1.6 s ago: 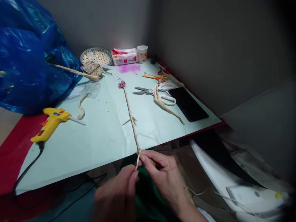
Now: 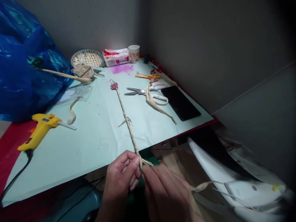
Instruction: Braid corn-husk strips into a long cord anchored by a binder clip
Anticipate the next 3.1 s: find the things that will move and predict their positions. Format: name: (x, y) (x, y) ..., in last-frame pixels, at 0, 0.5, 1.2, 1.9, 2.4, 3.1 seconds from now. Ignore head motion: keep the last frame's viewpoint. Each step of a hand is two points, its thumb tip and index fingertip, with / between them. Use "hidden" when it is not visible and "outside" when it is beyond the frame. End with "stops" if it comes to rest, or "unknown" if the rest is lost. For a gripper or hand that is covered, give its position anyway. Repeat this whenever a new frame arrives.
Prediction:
left hand: (143, 154)/(139, 166) (137, 162)/(138, 170) (128, 170)/(135, 171) (132, 180)/(138, 182) (138, 161)/(139, 154) (140, 158)/(141, 170)
right hand: (148, 177)/(141, 173) (146, 183)/(141, 172) (131, 162)/(123, 163) (129, 163)/(124, 171) (139, 159)/(136, 177) (147, 160)/(144, 168)

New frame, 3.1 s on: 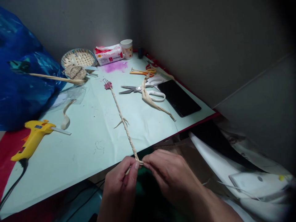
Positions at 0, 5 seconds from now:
braided corn-husk cord: (125, 125) (116, 128)
wide corn-husk strip: (154, 105) (144, 180)
left hand: (138, 161)/(140, 173) (132, 174)/(135, 185)
right hand: (145, 163)/(143, 170) (151, 198)/(154, 204)

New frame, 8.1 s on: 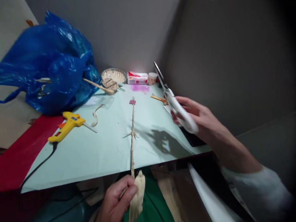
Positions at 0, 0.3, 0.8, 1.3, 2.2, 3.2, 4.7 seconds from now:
braided corn-husk cord: (133, 139) (134, 139) (134, 139) (137, 131) (138, 107) (129, 100) (131, 101)
white-handled scissors: (174, 104) (185, 195) (177, 201) (172, 177) (166, 107) (157, 103) (157, 103)
wide corn-husk strip: (137, 196) (137, 193) (137, 195) (135, 184) (118, 125) (127, 122) (138, 131)
left hand: (136, 184)/(136, 198) (139, 183)/(144, 189) (138, 183)/(142, 189) (141, 167)/(143, 170) (130, 106)/(129, 113) (130, 109)/(131, 113) (129, 110)/(128, 117)
right hand: (176, 115)/(169, 104) outside/(174, 188) outside/(171, 190) (179, 202)/(163, 176) (171, 112)/(170, 112) (129, 109)/(131, 108) (132, 113)/(130, 115)

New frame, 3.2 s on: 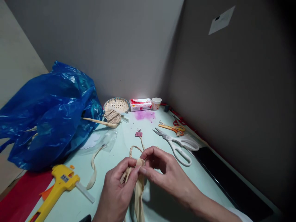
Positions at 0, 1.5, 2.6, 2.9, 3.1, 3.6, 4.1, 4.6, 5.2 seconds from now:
braided corn-husk cord: (137, 147) (139, 146) (134, 164) (138, 166) (139, 163) (145, 159) (159, 162) (158, 157) (135, 141)
pink binder clip: (139, 134) (139, 134) (139, 134) (139, 134) (139, 134) (139, 134) (137, 132) (140, 128) (132, 113)
wide corn-husk strip: (139, 194) (157, 210) (140, 178) (144, 199) (144, 203) (148, 220) outside outside (143, 202)
narrow corn-husk piece: hidden hidden hidden (231, 135) (195, 118) (175, 124) stops
left hand: (140, 166)/(142, 169) (138, 162)/(138, 174) (121, 148)/(120, 156) (125, 149)/(125, 156) (128, 152)/(128, 160) (147, 174)/(145, 188) (165, 207)/outside (155, 199)/(152, 217) (143, 167)/(140, 180)
right hand: (139, 168)/(141, 164) (143, 169)/(141, 175) unknown

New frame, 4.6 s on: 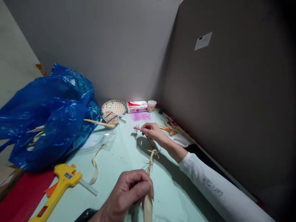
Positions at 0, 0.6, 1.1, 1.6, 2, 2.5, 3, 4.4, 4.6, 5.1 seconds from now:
braided corn-husk cord: (153, 152) (133, 140) (132, 139) (132, 138) (134, 139) (135, 139) (135, 139) (139, 143) stops
pink binder clip: (137, 128) (129, 115) (134, 120) stops
wide corn-husk strip: (148, 208) (142, 188) (148, 191) (141, 161) (157, 158) (142, 156) (144, 178) hidden hidden hidden
left hand: (152, 181)/(149, 197) (141, 160)/(138, 172) (136, 156)/(135, 165) (135, 157)/(138, 158) (136, 155)/(129, 142) (140, 159)/(137, 159) (138, 160)/(134, 158) (141, 160)/(137, 166) (139, 158)/(136, 165) (137, 158)/(133, 167)
right hand: (138, 129)/(140, 133) (131, 110)/(131, 109) (135, 165)/(134, 166) (140, 157)/(142, 162) (150, 144)/(152, 148) (142, 155)/(142, 163) (137, 163)/(139, 169) (143, 169)/(141, 173) (140, 164)/(139, 171) (143, 168)/(147, 174)

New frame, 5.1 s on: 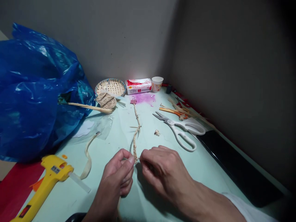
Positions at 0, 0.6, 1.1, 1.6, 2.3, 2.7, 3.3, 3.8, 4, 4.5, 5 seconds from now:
braided corn-husk cord: (137, 131) (137, 131) (138, 131) (141, 132) (139, 130) (133, 130) (133, 131) (132, 133) (132, 133) (133, 134) (131, 132)
left hand: (136, 152)/(131, 163) (140, 162)/(138, 162) (136, 163)/(143, 159) (136, 163)/(134, 154) (137, 168)/(141, 162) (138, 172)/(140, 166) (142, 181)/(149, 171) (141, 160)/(147, 155) (140, 159)/(145, 157) (141, 158)/(138, 175) (138, 155)/(138, 168)
right hand: (145, 164)/(149, 172) (142, 162)/(145, 171) (141, 157)/(143, 169) (144, 159)/(147, 168) (144, 157)/(145, 167) (140, 156)/(140, 166) (139, 153)/(142, 162) (139, 156)/(144, 167) (139, 158)/(145, 170) (142, 161)/(140, 174) (147, 161)/(144, 168)

